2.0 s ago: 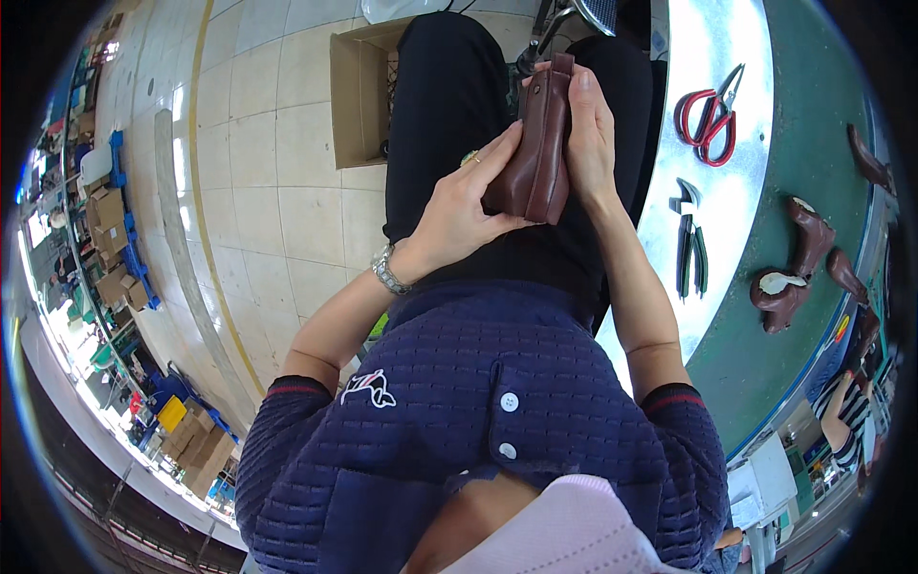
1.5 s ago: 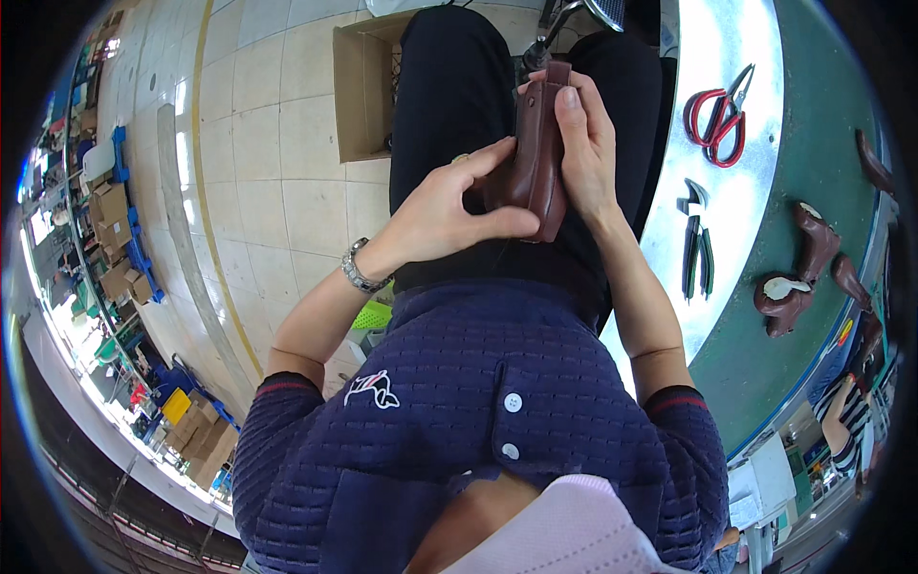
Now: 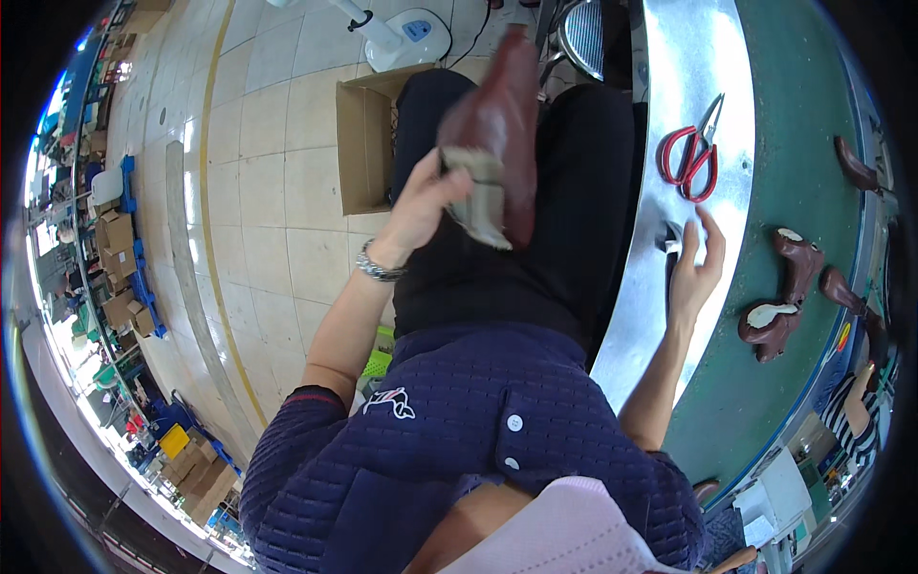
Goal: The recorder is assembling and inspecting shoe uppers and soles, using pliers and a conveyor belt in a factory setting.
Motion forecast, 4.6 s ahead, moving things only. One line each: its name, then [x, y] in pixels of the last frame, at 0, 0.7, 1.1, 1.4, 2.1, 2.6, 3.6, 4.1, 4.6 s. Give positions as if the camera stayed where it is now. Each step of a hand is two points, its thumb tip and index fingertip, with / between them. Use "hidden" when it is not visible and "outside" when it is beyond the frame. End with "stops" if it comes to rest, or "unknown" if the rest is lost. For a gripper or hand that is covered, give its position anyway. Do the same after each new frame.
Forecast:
brown leather boot with white insole: [495, 149] [531, 204] [544, 222] [548, 220] [551, 219] [558, 212] [547, 204] [532, 192] [540, 185]
green-handled lasting pliers: [671, 247] [654, 224] [600, 167] [602, 163] [596, 169] [574, 106] [707, 217] [708, 276] [708, 276]
red-handled scissors: [694, 152] [694, 152] [694, 152] [694, 152] [694, 152] [694, 152] [694, 152] [702, 159] [653, 230]
left hand: [469, 179]/[477, 134] [525, 135]/[512, 117] [552, 116]/[570, 93] [550, 120]/[570, 97] [547, 121]/[567, 98] [554, 113]/[566, 94] [532, 157]/[509, 104] [526, 158]/[505, 120] [504, 168]/[485, 194]
right hand: [687, 224]/[696, 208] [655, 244]/[653, 198] [617, 199]/[613, 147] [608, 206]/[610, 154] [608, 218]/[614, 162] [623, 166]/[614, 94] [691, 256]/[733, 222] [693, 189]/[717, 183] [674, 251]/[633, 240]

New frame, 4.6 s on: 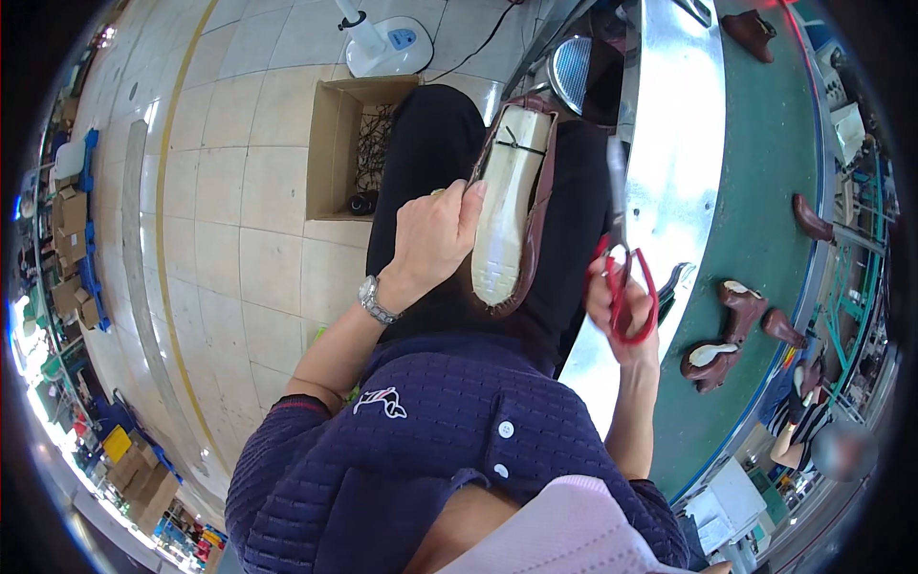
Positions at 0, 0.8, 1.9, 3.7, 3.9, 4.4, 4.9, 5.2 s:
brown leather boot with white insole: [511, 208] [519, 206] [509, 205] [509, 205] [509, 205] [500, 219] [606, 175] [607, 172]
green-handled lasting pliers: [668, 294] [668, 294] hidden hidden hidden [674, 277] [668, 265] [663, 255]
red-handled scissors: [621, 258] [594, 286] [656, 208] [643, 229] [660, 220] stops
left hand: [483, 189]/[460, 212] [508, 170]/[503, 137] [357, 100]/[333, 64] [597, 445]/[623, 435] [752, 501]/[726, 463] [529, 229]/[549, 194] [623, 193]/[624, 158] [637, 171]/[633, 155]
right hand: [635, 277]/[595, 265] [584, 295]/[570, 308] [649, 219]/[664, 212] [641, 241]/[655, 228] [648, 247]/[662, 236] [648, 283]/[678, 278] [670, 291]/[669, 284] [677, 277]/[668, 266]

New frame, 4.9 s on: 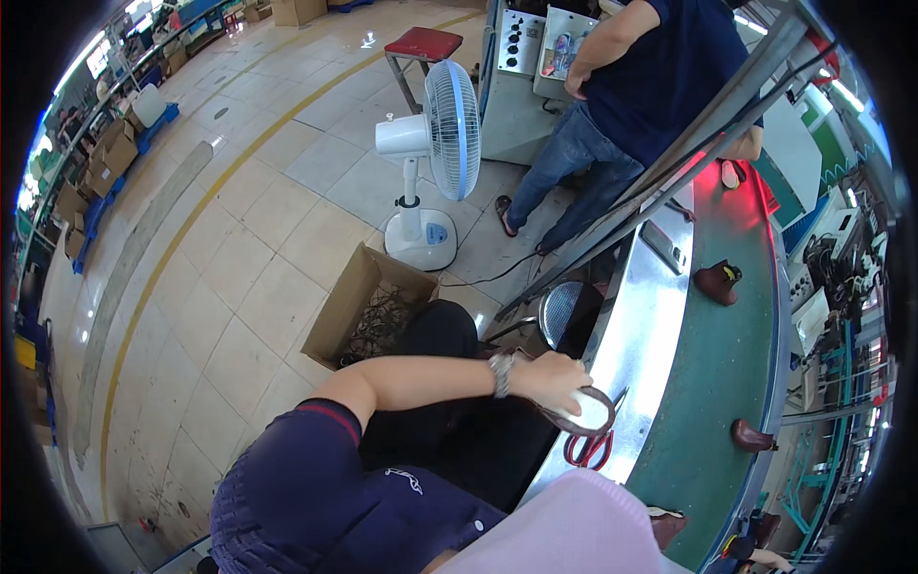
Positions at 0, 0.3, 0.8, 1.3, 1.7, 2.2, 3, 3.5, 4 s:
brown leather boot with white insole: [564, 402] [565, 399] [561, 398] [545, 417] [534, 409] [536, 414] [541, 415] stops
green-handled lasting pliers: [604, 477] [599, 468] [589, 448] [565, 461] [549, 444] [580, 450] [597, 440] [583, 438] [571, 430]
left hand: [573, 417]/[581, 390] [589, 401]/[589, 387] [580, 410]/[572, 379] [530, 432]/[573, 398] [517, 421]/[553, 396] [529, 434]/[560, 410] [536, 436]/[563, 414] [536, 433]/[559, 414] [519, 417]/[550, 391]
right hand: [605, 500]/[605, 495] [610, 486]/[604, 477] [575, 457]/[595, 430] [548, 461]/[577, 436] [531, 460]/[561, 431] [569, 456]/[607, 414] [581, 449]/[624, 408] [567, 453]/[602, 404] [564, 440]/[602, 395]

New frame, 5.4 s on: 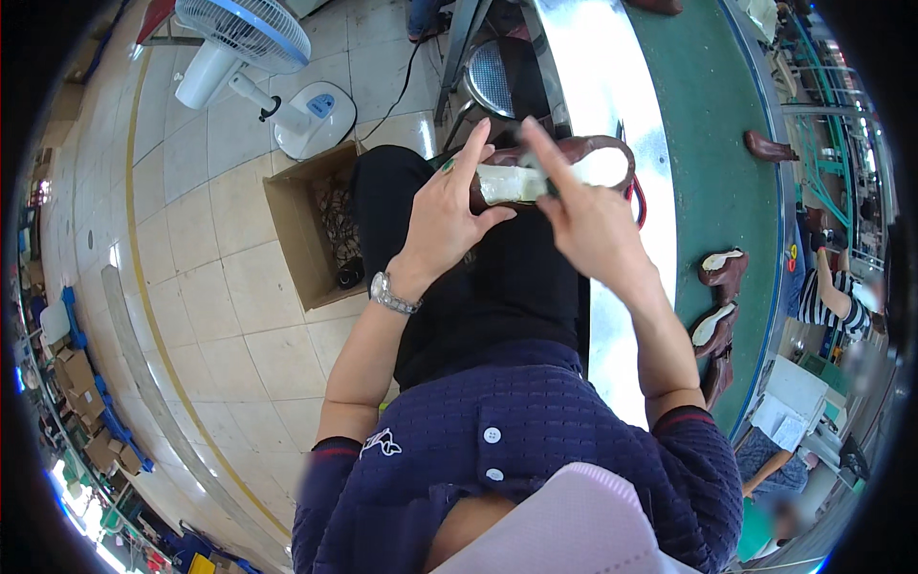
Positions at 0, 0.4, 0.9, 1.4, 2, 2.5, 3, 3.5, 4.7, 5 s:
brown leather boot with white insole: [545, 172] [510, 239] [478, 243] [483, 250] [484, 252] [482, 250] [478, 248] [477, 249] [448, 247] [467, 228]
green-handled lasting pliers: [546, 184] [574, 227] [482, 257] [509, 262] [454, 184] [466, 207] [457, 226] [464, 230] [540, 192] [646, 237]
left hand: [507, 214]/[480, 119] [502, 271]/[454, 196] [453, 263]/[437, 243] [462, 214]/[465, 187] [474, 218]/[471, 190] [481, 234]/[474, 198] [463, 248]/[454, 218] [456, 255]/[451, 225] [471, 256]/[450, 204] [492, 267]/[454, 179]
right hand: [556, 197]/[544, 120] [574, 246]/[573, 186] [538, 275]/[489, 232] [555, 271]/[492, 237] [517, 216]/[463, 172] [520, 232]/[464, 191] [512, 254]/[453, 215] [512, 255]/[455, 215] [536, 229]/[539, 172] [624, 258]/[650, 225]

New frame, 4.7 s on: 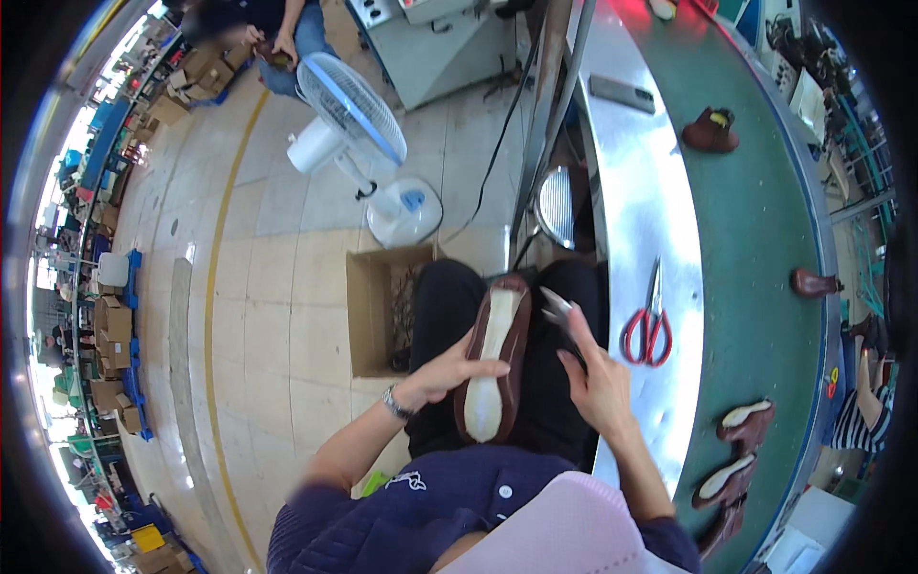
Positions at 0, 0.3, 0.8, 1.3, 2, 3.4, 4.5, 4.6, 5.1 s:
brown leather boot with white insole: [493, 359] [525, 352] [701, 228] [721, 278] [725, 274] [721, 258] [722, 273] [703, 271] [711, 268]
green-handled lasting pliers: [568, 327] [671, 372] [668, 376] [671, 378] stops
left hand: [509, 370]/[505, 322] [522, 382]/[509, 302] [637, 292]/[636, 172] [642, 318]/[659, 215] [646, 323]/[666, 217] [676, 323]/[660, 219] [646, 318]/[653, 226] [640, 320]/[649, 229] [616, 300]/[611, 241]
right hand: [570, 357]/[578, 308] [655, 391]/[684, 360] [649, 390]/[671, 364] [667, 309]/[693, 275] [687, 292]/[695, 261] [711, 249]/[711, 209] [639, 318]/[679, 263] [611, 311]/[664, 255] [650, 288]/[674, 267]

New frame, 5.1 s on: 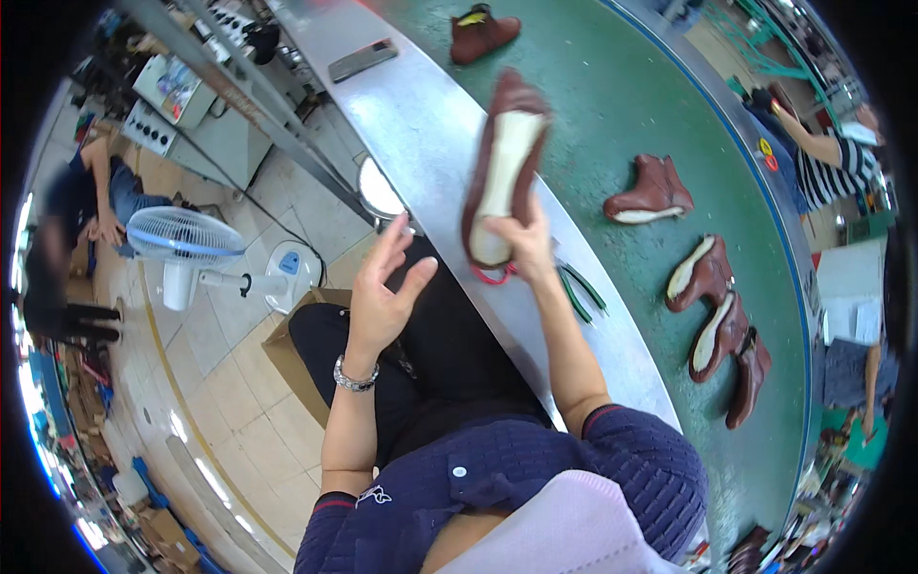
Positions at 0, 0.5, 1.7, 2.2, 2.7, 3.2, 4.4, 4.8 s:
brown leather boot with white insole: [503, 169] [611, 149] [622, 157] stops
brown leather boot on yellow last: [482, 34] [482, 34] [482, 34] [482, 34] [494, 38] [499, 78] [363, 409] [357, 420]
left hand: [434, 266]/[401, 215] [347, 252]/[315, 194] [151, 335]/[113, 256] [124, 374]/[90, 311] [377, 378]/[323, 357] [381, 358]/[321, 340] [445, 394]/[384, 334] unknown
right hand: [484, 220]/[504, 180] [581, 173]/[625, 153] [579, 189]/[624, 166] [515, 139]/[531, 104] [478, 65]/[490, 34] [518, 71]/[524, 75] [372, 317]/[380, 318] [387, 318]/[382, 316]

